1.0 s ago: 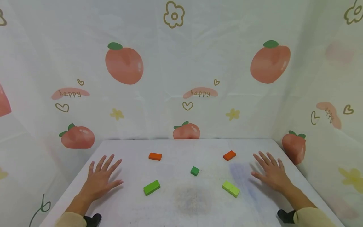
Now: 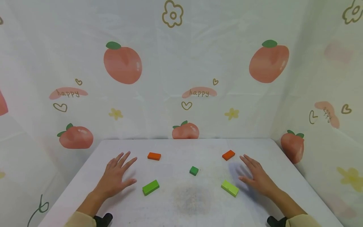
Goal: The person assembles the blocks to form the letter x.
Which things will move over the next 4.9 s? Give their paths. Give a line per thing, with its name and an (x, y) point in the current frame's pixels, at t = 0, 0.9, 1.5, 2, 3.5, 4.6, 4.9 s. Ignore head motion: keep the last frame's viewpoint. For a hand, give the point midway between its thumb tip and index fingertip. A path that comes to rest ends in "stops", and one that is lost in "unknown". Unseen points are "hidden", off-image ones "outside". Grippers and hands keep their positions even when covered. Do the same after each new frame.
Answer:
left hand: (134, 171) (154, 171) (166, 172) (173, 167) (192, 169) stops
right hand: (239, 169) (231, 171) (229, 173) (226, 176) (225, 188) stops

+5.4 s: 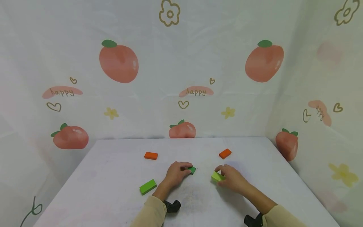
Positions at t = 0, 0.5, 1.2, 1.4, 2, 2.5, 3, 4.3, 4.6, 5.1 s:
light lime rectangular block: (220, 178) (214, 173) (208, 171) (206, 172) (202, 172) (201, 174) stops
left hand: (190, 171) (190, 171) (190, 170) (190, 170) (190, 170) (190, 170) (190, 170) (194, 178) stops
right hand: (215, 180) (210, 174) (203, 172) (202, 172) (199, 173) (197, 175) (196, 176) (203, 170) (206, 170) (210, 168)

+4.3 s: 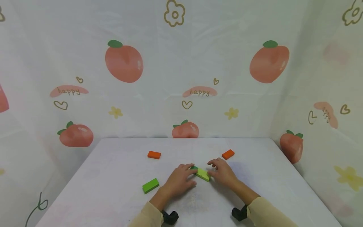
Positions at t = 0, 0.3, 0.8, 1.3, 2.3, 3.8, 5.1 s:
right hand: (206, 170) (209, 170) (213, 168) (220, 162) (225, 157) (224, 162) (219, 159)

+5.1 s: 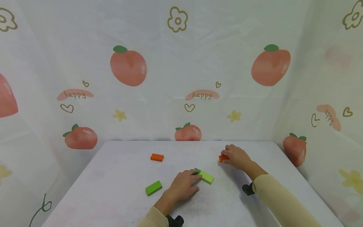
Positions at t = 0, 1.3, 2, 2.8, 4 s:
orange rectangular block: (225, 158) (212, 164) (206, 166) (202, 166) (201, 166)
right hand: (222, 161) (208, 168) (203, 169) (199, 169) (198, 169)

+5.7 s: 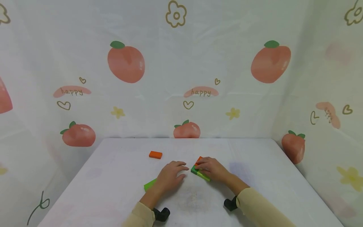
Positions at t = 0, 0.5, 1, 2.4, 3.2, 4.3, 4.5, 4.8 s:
green rectangular block: (151, 185) (151, 185) (151, 185) (151, 185) (153, 185) (158, 182) (160, 182) (164, 180)
left hand: (185, 173) (176, 173) (170, 174) (160, 181) (159, 183) (163, 182) (165, 182) (168, 181)

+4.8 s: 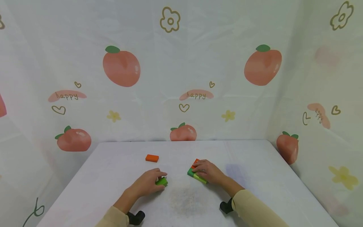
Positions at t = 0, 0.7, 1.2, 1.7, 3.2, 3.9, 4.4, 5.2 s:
green rectangular block: (160, 183) (165, 180) (166, 180) (171, 179) (185, 177) stops
left hand: (164, 184) (168, 181) (169, 180) (175, 179) (187, 177) stops

